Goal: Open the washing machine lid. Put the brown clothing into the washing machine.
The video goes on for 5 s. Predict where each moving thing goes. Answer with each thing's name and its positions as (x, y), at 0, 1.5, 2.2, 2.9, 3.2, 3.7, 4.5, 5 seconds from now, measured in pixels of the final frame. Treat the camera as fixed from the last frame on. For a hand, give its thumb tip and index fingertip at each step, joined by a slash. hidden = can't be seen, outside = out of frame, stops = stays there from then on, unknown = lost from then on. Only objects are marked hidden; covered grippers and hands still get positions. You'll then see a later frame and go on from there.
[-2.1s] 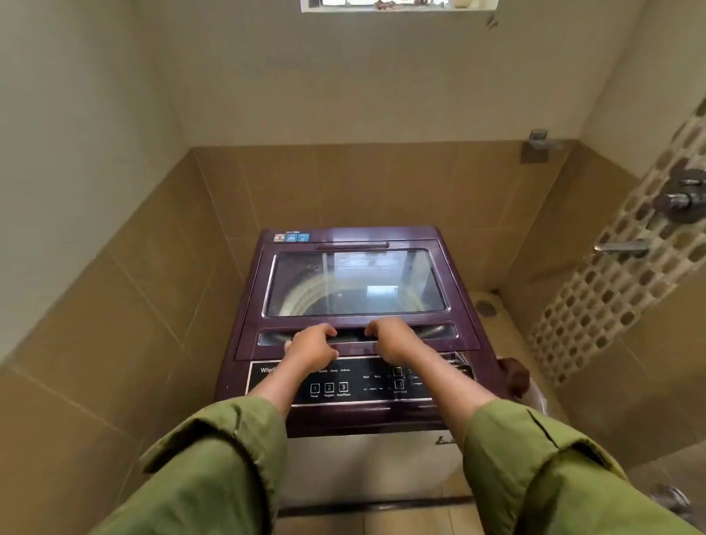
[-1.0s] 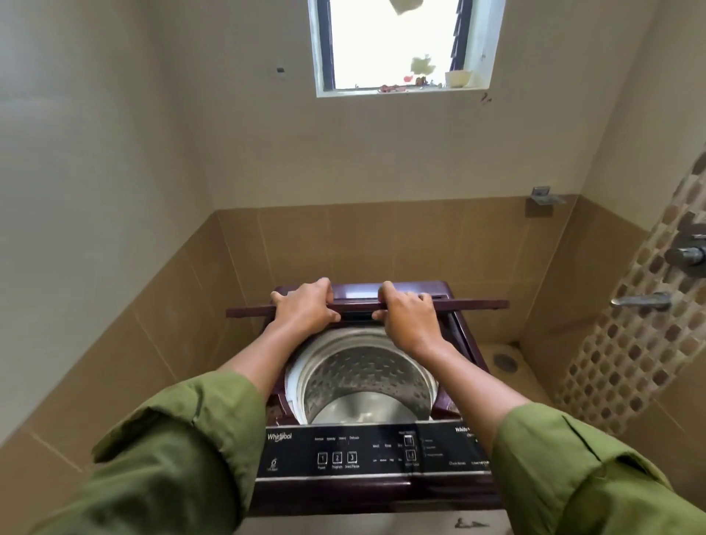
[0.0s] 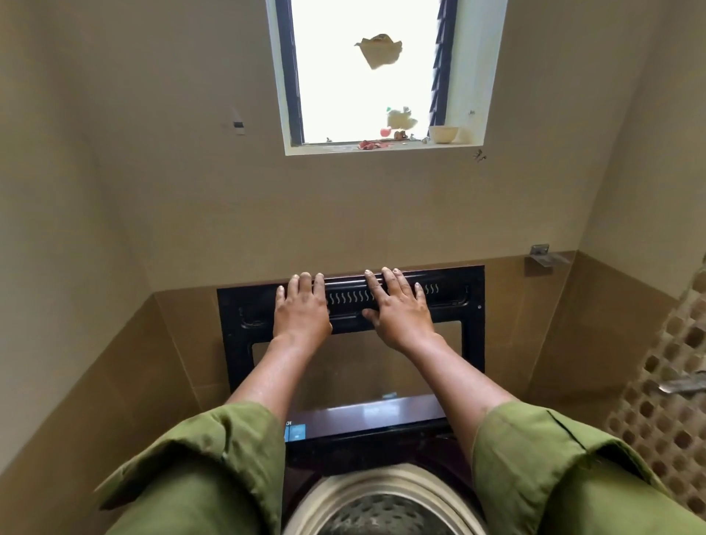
washing machine lid with glass window: (355, 364) (314, 329) stops
left hand: (320, 308)/(315, 268) (563, 489)/(539, 492) outside outside outside outside outside outside
right hand: (365, 306)/(370, 268) (621, 518)/(620, 526) outside outside outside outside outside outside

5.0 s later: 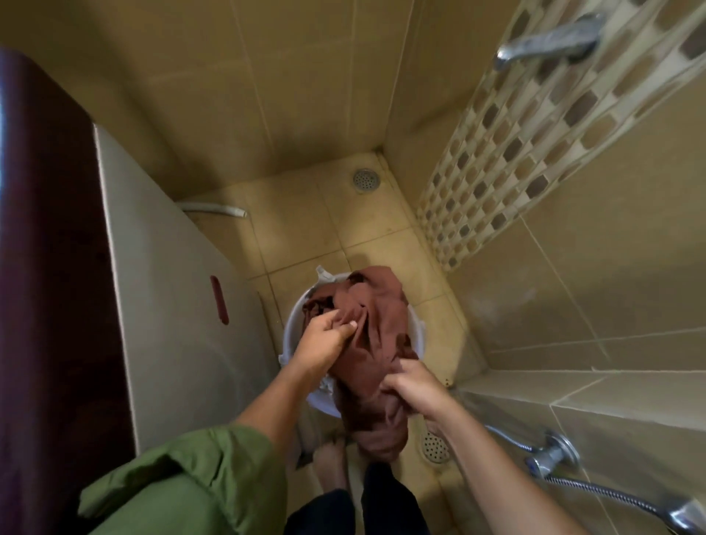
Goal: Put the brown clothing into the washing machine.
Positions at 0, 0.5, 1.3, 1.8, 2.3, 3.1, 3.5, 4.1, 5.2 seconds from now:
large brown cloth: (370, 353) (404, 482) hidden hidden hidden hidden hidden hidden hidden
left hand: (356, 319)/(365, 314) (430, 354)/(454, 378) unknown
right hand: (382, 388)/(382, 389) (496, 243)/(479, 227) unknown

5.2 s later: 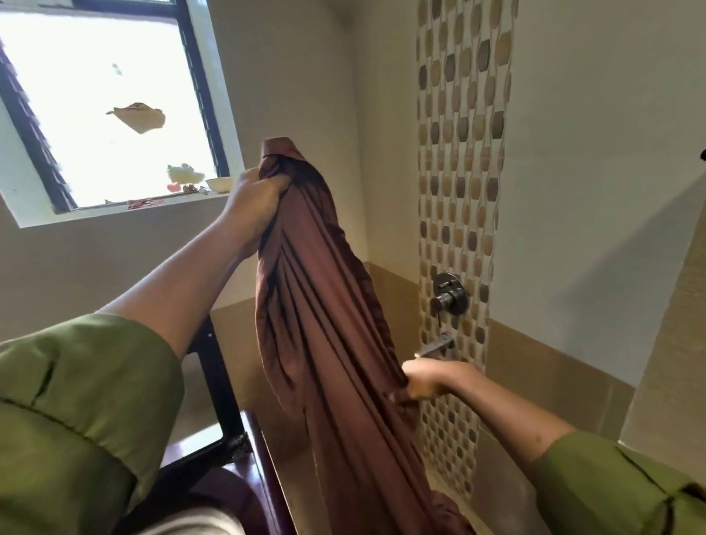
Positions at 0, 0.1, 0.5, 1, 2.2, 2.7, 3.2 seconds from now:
large brown cloth: (342, 353) (330, 353) (343, 327) (350, 377) (326, 338) (334, 351) (348, 330)
left hand: (282, 180)/(293, 176) (244, 180)/(253, 172) (166, 182)/(173, 173) (342, 253)/(346, 238) (140, 175)/(140, 161) (150, 182)/(154, 176) (269, 196)/(284, 194)
right hand: (392, 387)/(405, 390) (408, 346)/(421, 354) (453, 168)/(437, 152) (328, 227)/(330, 236) (394, 271)/(392, 268) (421, 273)/(431, 271) (370, 169)/(356, 180)

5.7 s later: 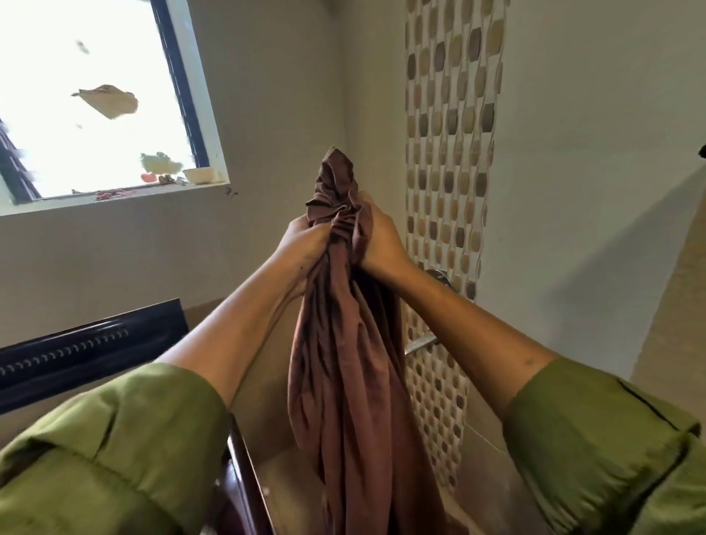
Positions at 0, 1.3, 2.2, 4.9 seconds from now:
large brown cloth: (353, 364) (360, 354) (376, 391) (257, 356)
left hand: (349, 223)/(348, 224) (222, 216)/(223, 211) (355, 248)/(357, 237) (130, 188)/(119, 188)
right hand: (347, 229)/(353, 204) (480, 208)/(458, 198) (360, 241)/(360, 227) (345, 458)/(336, 449)

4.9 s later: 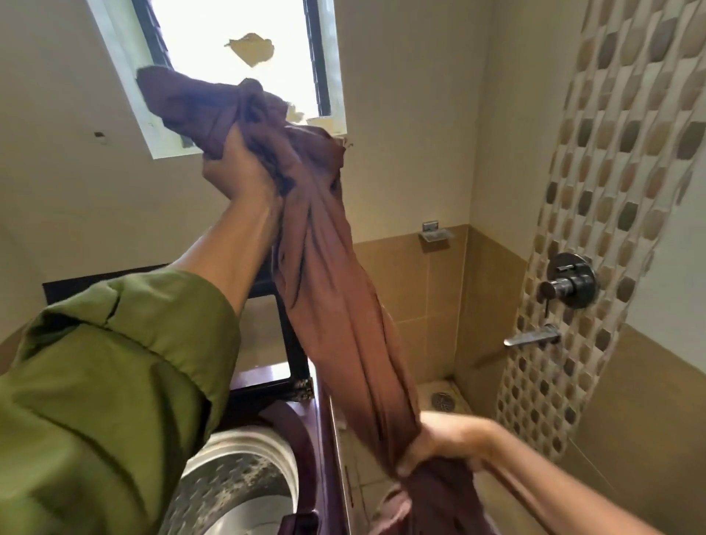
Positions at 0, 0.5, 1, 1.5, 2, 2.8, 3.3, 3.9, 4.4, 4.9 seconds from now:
large brown cloth: (344, 320) (347, 300) (196, 381) (129, 485) (178, 484) (240, 481) (288, 385) (285, 385) (274, 369) (159, 418)
left hand: (247, 132)/(239, 131) (151, 226)/(164, 227) (104, 491)/(100, 503) (83, 507)/(125, 433) (83, 521)/(121, 483) (221, 449)/(250, 423) (158, 443)/(192, 388) (174, 428)/(191, 385) (122, 477)/(163, 408) (134, 425)/(162, 379)
right hand: (419, 448)/(412, 436) (425, 297)/(435, 298) (172, 342)/(180, 325) (100, 479)/(101, 422) (271, 473)/(278, 447) (367, 456)/(312, 459) (382, 313)/(388, 306) (381, 309)/(366, 311) unknown

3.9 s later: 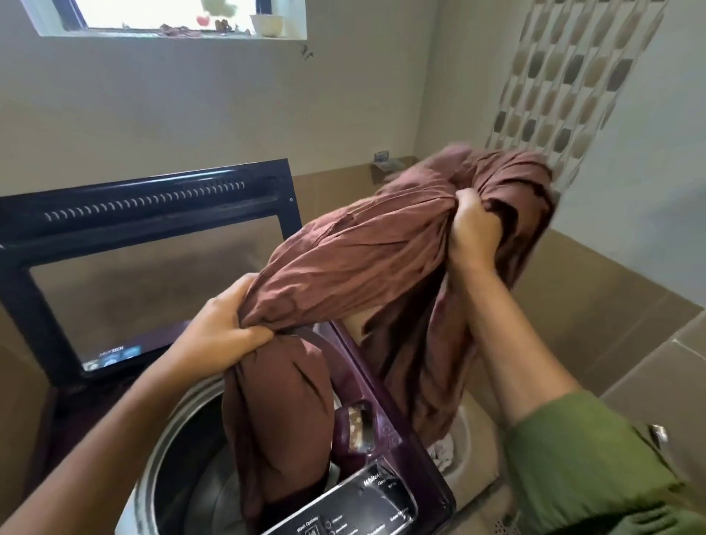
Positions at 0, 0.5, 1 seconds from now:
large brown cloth: (381, 276) (345, 271) (256, 324)
left hand: (272, 333)/(285, 287) (209, 396)/(226, 327) (240, 332)/(243, 288)

